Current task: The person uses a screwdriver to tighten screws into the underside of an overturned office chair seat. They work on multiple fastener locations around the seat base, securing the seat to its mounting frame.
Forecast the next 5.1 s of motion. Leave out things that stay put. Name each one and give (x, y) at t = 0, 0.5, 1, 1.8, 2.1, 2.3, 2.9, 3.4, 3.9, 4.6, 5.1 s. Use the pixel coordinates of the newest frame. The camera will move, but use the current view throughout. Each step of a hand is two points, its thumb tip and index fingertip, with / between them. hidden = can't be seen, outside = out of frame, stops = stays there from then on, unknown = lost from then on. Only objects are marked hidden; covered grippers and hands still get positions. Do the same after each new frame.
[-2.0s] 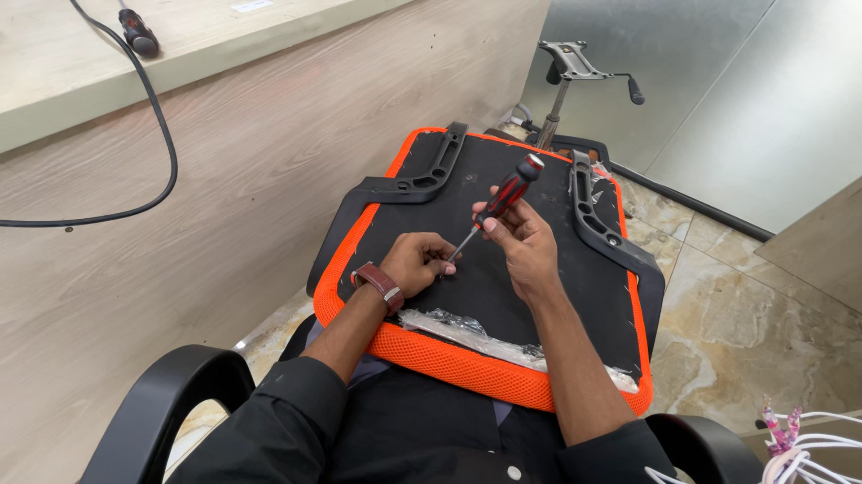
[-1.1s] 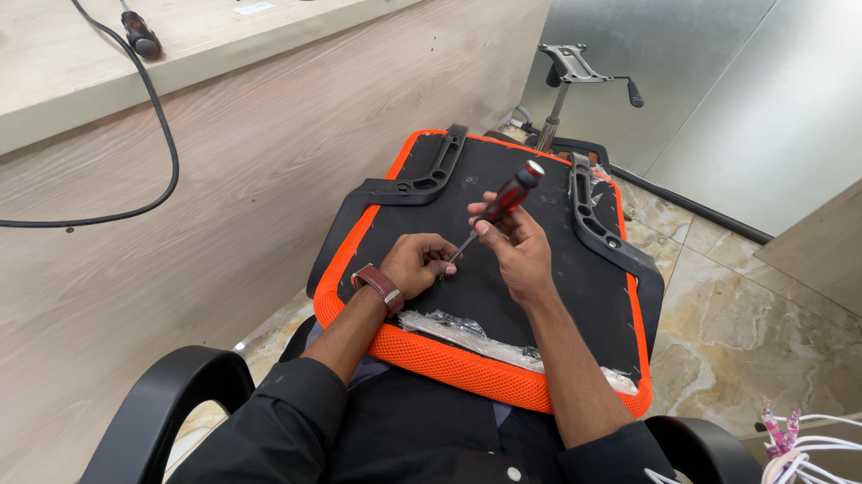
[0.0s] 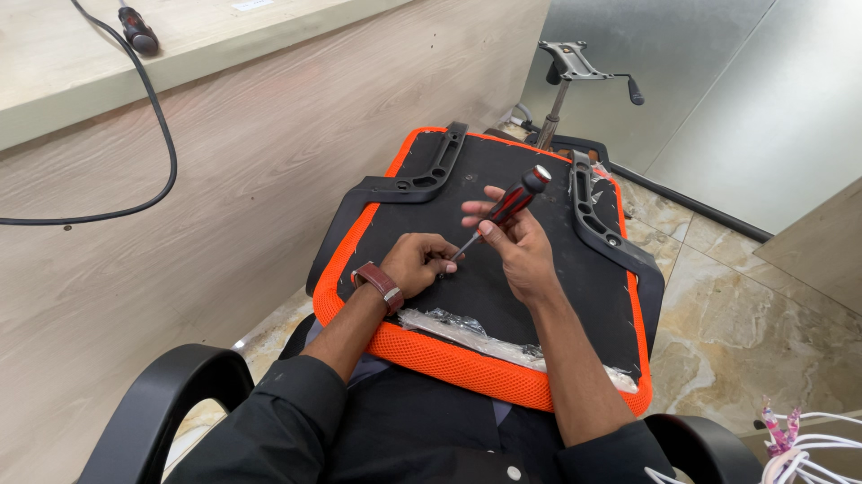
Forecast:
red and black screwdriver: (504, 210) (498, 205) (500, 205) (499, 207) (493, 203) (497, 206) (490, 205) (502, 208) (498, 204) (494, 204) (486, 204)

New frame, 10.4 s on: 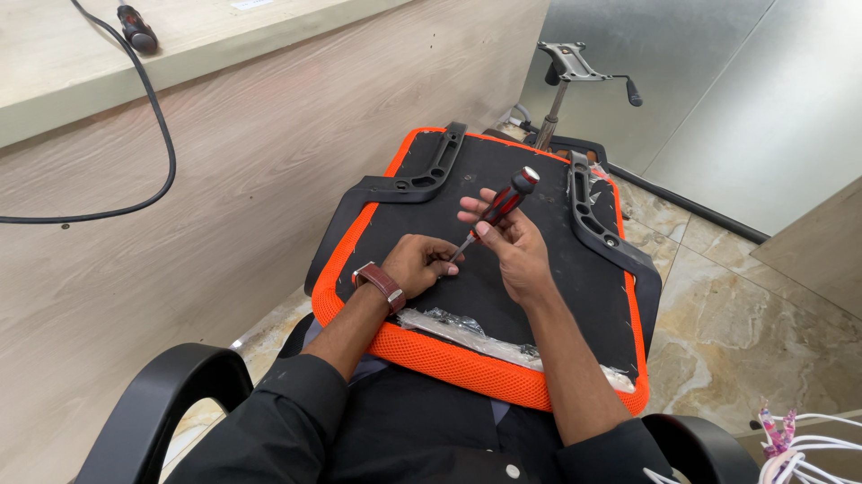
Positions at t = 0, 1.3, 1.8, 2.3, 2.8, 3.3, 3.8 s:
red and black screwdriver: (496, 211) (479, 203) (493, 210) (477, 206) (477, 205) (473, 201) (471, 198)
right hand: (479, 226)/(483, 195) (471, 228)/(465, 193) (465, 218)/(473, 209) (456, 235)/(465, 217) (463, 229)/(465, 202) (461, 224)/(467, 195) (455, 222)/(461, 197)

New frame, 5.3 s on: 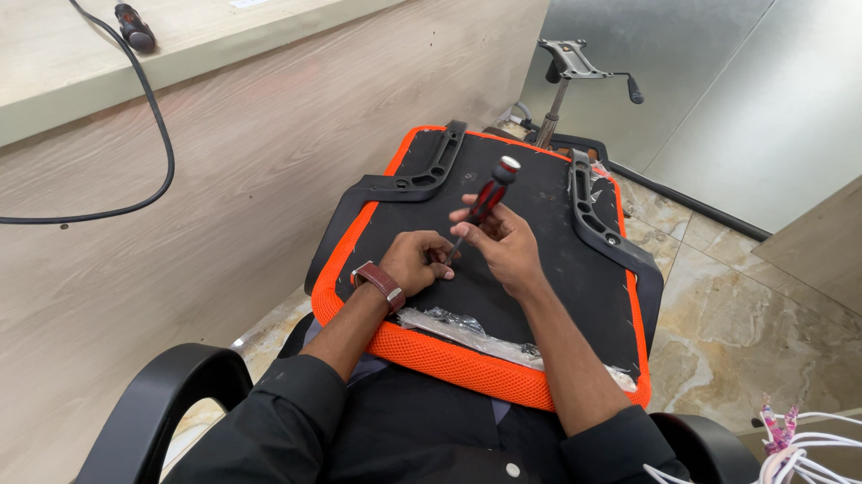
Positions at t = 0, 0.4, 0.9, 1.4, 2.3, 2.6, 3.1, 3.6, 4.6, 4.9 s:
red and black screwdriver: (482, 206) (480, 203) (475, 202) (472, 202) (475, 206) (465, 200) (460, 197) (479, 211) (466, 201) (461, 202)
right hand: (460, 228)/(464, 197) (465, 226)/(463, 200) (454, 224)/(459, 200) (449, 202)/(450, 194) (439, 222)/(453, 193) (445, 224)/(454, 196) (446, 224)/(453, 194) (452, 208)/(447, 202) (435, 189)/(441, 199) (432, 185)/(443, 202)

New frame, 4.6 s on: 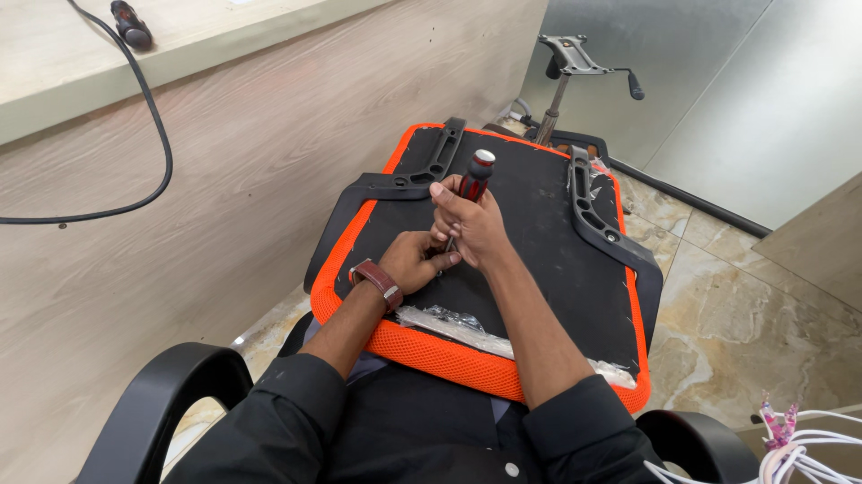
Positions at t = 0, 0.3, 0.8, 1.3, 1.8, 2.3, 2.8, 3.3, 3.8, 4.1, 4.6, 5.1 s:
red and black screwdriver: (466, 199) (461, 200) (478, 207) (465, 198) (468, 195) (458, 181) (518, 160) (499, 146) (491, 143) stops
left hand: (457, 258)/(449, 258) (448, 263)/(446, 261) (453, 268)/(456, 262) (449, 269)/(444, 268) (450, 268)/(449, 260) (447, 265)/(446, 257) (447, 194)/(448, 187) (455, 197)/(460, 192) (464, 193)/(460, 191) stops
right hand: (435, 187)/(442, 197) (433, 182)/(443, 199) (449, 186)/(445, 180) (438, 177)/(448, 195) (439, 185)/(442, 194) (441, 191)/(444, 186) (504, 152)/(511, 149) (487, 141)/(492, 138) (466, 136)/(483, 142) (480, 112)/(480, 126) (460, 140)/(479, 140) (470, 147)/(479, 130)

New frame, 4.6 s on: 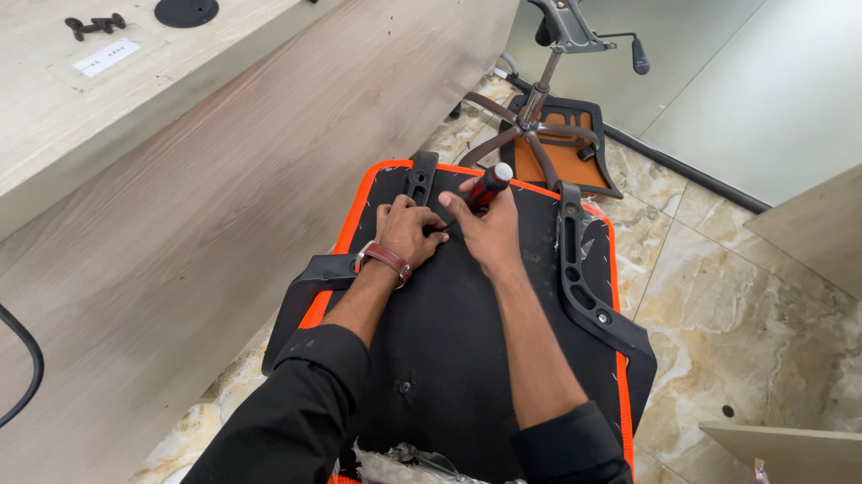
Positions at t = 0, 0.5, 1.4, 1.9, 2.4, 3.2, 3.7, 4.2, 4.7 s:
red and black screwdriver: (475, 199) (477, 193) (475, 184) (484, 183) (494, 190) (511, 198) (510, 197) (514, 201) (514, 204)
left hand: (447, 238)/(442, 230) (451, 240)/(441, 232) (454, 240)/(443, 236) (452, 244)/(454, 235) (460, 239)/(464, 237) (465, 245)/(469, 234) (475, 246)/(472, 236) (464, 245)/(469, 240) (468, 243)/(471, 237)
right hand: (442, 195)/(467, 188) (455, 204)/(466, 175) (460, 203)/(466, 178) (468, 202)/(479, 181) (480, 210)/(490, 190) (496, 215)/(504, 190) (489, 215)/(501, 194) (494, 215)/(508, 196) (490, 217)/(509, 190)

